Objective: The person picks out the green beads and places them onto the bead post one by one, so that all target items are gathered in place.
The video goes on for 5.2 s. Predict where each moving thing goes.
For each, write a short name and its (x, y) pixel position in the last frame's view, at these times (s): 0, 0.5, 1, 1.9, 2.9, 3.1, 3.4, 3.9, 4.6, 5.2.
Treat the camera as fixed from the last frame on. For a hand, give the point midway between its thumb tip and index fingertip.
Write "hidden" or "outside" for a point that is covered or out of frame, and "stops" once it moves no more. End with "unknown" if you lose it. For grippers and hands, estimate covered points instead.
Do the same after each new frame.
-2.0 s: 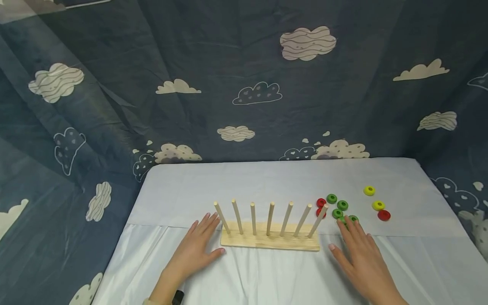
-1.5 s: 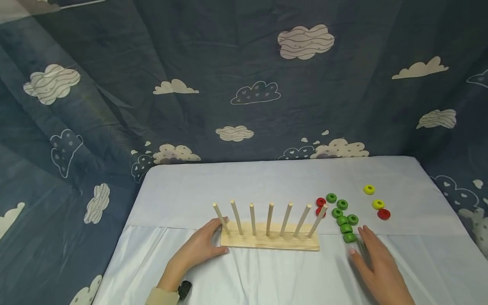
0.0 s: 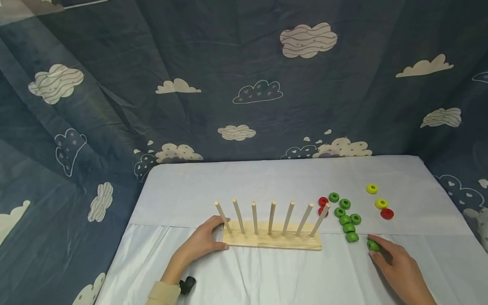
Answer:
green wooden bead: (373, 246) (372, 241) (364, 231) (349, 221) (348, 208) (347, 204) (348, 199) (342, 193) (323, 186) (303, 182)
right hand: (375, 244) (375, 239) (367, 230) (354, 218) (349, 204) (351, 201) (351, 198) (346, 193) (328, 188) (309, 187)

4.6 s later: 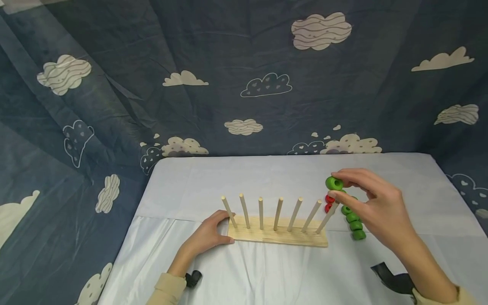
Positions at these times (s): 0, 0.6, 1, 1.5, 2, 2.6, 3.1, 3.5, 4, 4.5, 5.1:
green wooden bead: (334, 183) (313, 179) (299, 179) (284, 180) (268, 180) (246, 181) (230, 186) (224, 191) (224, 196) (224, 199) (236, 224)
right hand: (338, 186) (318, 184) (304, 184) (291, 186) (274, 183) (255, 181) (238, 187) (231, 193) stops

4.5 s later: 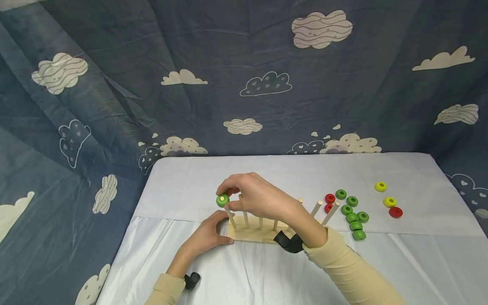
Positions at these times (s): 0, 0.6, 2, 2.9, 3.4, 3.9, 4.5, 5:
green wooden bead: (223, 200) (234, 226) stops
right hand: (230, 202) (229, 198) (267, 233) (315, 246) (343, 240) (364, 238) stops

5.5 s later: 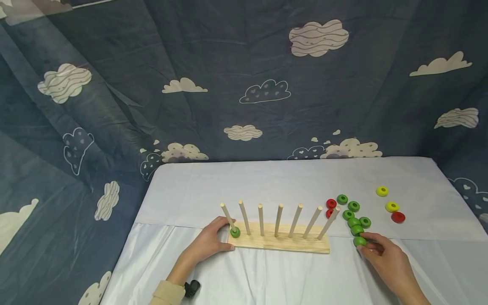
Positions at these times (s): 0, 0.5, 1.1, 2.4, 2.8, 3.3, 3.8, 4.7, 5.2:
green wooden bead: (360, 241) (359, 242) (357, 242) (356, 233) (354, 218) (353, 201) (347, 186) (317, 180) (292, 181)
right hand: (366, 241) (366, 241) (363, 239) (358, 235) (357, 218) (356, 201) (351, 188) (324, 185) (298, 186)

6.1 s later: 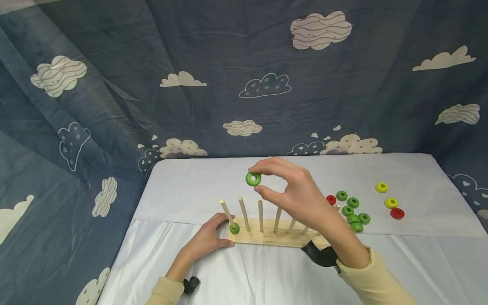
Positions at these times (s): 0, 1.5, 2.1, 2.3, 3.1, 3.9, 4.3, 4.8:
green wooden bead: (253, 179) (221, 200) (222, 201) (222, 202) (234, 226) stops
right hand: (260, 182) (228, 201) (228, 204) (229, 204) (234, 202) (259, 239) (274, 250) (295, 255)

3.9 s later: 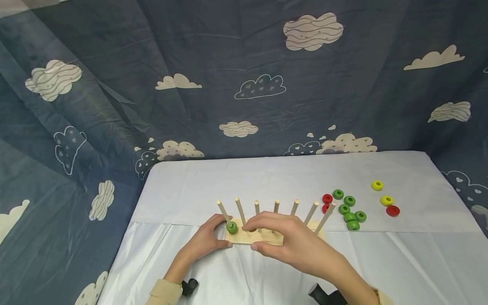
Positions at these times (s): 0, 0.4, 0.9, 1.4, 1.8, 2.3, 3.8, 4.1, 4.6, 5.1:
green wooden bead: (353, 225) (353, 225) (353, 225) (353, 225) (353, 225) (353, 225) (353, 226) (353, 227) (352, 225) (350, 208)
right hand: (255, 239) (270, 249) (292, 254) (312, 252) (324, 246) (342, 238) (357, 227) (356, 228) (354, 224) (354, 206)

